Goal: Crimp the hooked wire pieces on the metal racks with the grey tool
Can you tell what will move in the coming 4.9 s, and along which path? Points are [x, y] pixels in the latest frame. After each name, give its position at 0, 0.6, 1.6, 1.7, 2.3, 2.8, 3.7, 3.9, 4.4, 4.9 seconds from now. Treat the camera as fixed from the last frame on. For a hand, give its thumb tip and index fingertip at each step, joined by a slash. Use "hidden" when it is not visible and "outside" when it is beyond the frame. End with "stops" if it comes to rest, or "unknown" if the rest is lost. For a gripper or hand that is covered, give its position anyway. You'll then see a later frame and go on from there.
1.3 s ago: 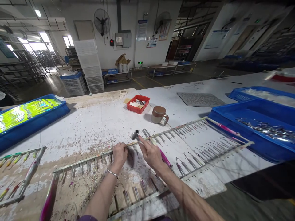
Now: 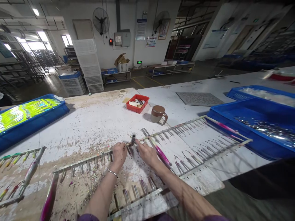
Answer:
grey T-shaped metal hammer tool: [134, 140] [137, 135] [149, 148] [149, 147] [149, 146] [136, 138] [140, 130] [139, 137] [142, 128] [138, 137]
left hand: [124, 148]/[126, 148] [123, 148]/[126, 148] [121, 149]/[128, 149] [123, 148]/[129, 149] [129, 145]/[131, 145] stops
right hand: [139, 145]/[135, 139] [140, 145]/[137, 138] [152, 155]/[150, 148] [153, 155]/[150, 148] [152, 154]/[150, 147] [140, 142]/[137, 136] [142, 141]/[139, 133] [143, 141]/[140, 135] [145, 139]/[141, 132] [143, 141]/[140, 136]

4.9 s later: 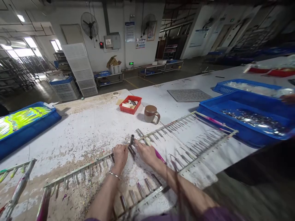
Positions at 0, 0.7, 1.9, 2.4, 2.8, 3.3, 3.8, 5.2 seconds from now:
grey T-shaped metal hammer tool: [132, 140] [133, 141] [131, 140] [152, 150] [151, 152] [149, 146] [139, 131] [142, 128]
left hand: [126, 147]/[127, 150] [125, 147]/[127, 149] [125, 147]/[127, 149] [125, 148]/[128, 149] [129, 151]/[132, 155] [131, 145]/[133, 145] stops
right hand: [138, 143]/[135, 138] [137, 144]/[134, 138] [138, 145]/[134, 138] [157, 158]/[153, 150] [155, 161]/[152, 152] [155, 154]/[150, 146] [142, 140]/[139, 133] [144, 139]/[141, 131]

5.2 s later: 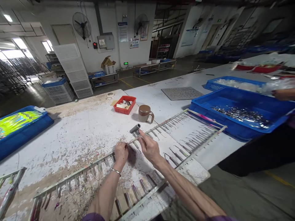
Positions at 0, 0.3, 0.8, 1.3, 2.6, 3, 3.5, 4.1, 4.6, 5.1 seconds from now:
grey T-shaped metal hammer tool: [136, 130] [136, 131] [133, 138] [133, 133] [133, 139] [135, 135] [134, 134] [139, 138] [156, 145] [156, 147]
left hand: [125, 146]/[128, 147] [125, 145]/[128, 147] [126, 145]/[128, 147] [125, 145]/[127, 148] [126, 145]/[128, 147] [126, 145]/[128, 147] [126, 145]/[128, 146] [126, 145]/[128, 145] [128, 147]/[132, 149] [132, 147]/[134, 146]
right hand: [138, 140]/[135, 132] [139, 141]/[136, 133] [138, 142]/[135, 135] [137, 141]/[135, 135] [138, 143]/[135, 137] [138, 142]/[135, 135] [138, 142]/[136, 135] [143, 146]/[140, 139] [159, 155]/[157, 148] [159, 155]/[157, 148]

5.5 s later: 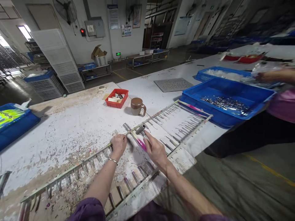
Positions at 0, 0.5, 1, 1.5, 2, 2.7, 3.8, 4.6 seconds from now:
grey T-shaped metal hammer tool: [141, 130] [128, 122] [127, 129] [128, 123] [127, 130] [128, 126] [129, 124] [128, 132]
right hand: [145, 139]/[143, 132] [132, 131]/[129, 123] [132, 134]/[129, 129] [133, 131]/[129, 124] [131, 134]/[128, 129] [133, 133]/[130, 127] [133, 132]/[130, 126] [133, 135]/[130, 129]

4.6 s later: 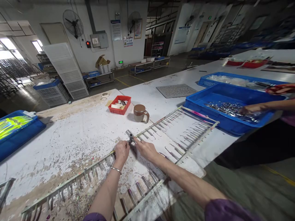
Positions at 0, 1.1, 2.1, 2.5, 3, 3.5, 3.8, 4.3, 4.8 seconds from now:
grey T-shaped metal hammer tool: [132, 139] [142, 143] [147, 141] [142, 127] [134, 133] [136, 125] [134, 127] [132, 134] [133, 128]
left hand: [126, 145]/[128, 146] [126, 144]/[128, 144] [132, 143]/[133, 144] [131, 140]/[132, 140] stops
right hand: [137, 142]/[134, 136] [146, 149]/[143, 143] [151, 149]/[149, 143] [145, 137]/[142, 130] [139, 135]/[136, 128] [140, 134]/[137, 127] [139, 135]/[135, 129] stops

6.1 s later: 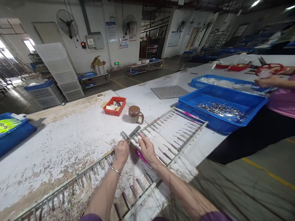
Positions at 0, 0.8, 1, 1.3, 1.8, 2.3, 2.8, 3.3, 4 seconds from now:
grey T-shaped metal hammer tool: hidden [127, 140] [129, 132] [128, 132] [128, 139] [128, 133] [128, 134] [127, 139] [127, 138]

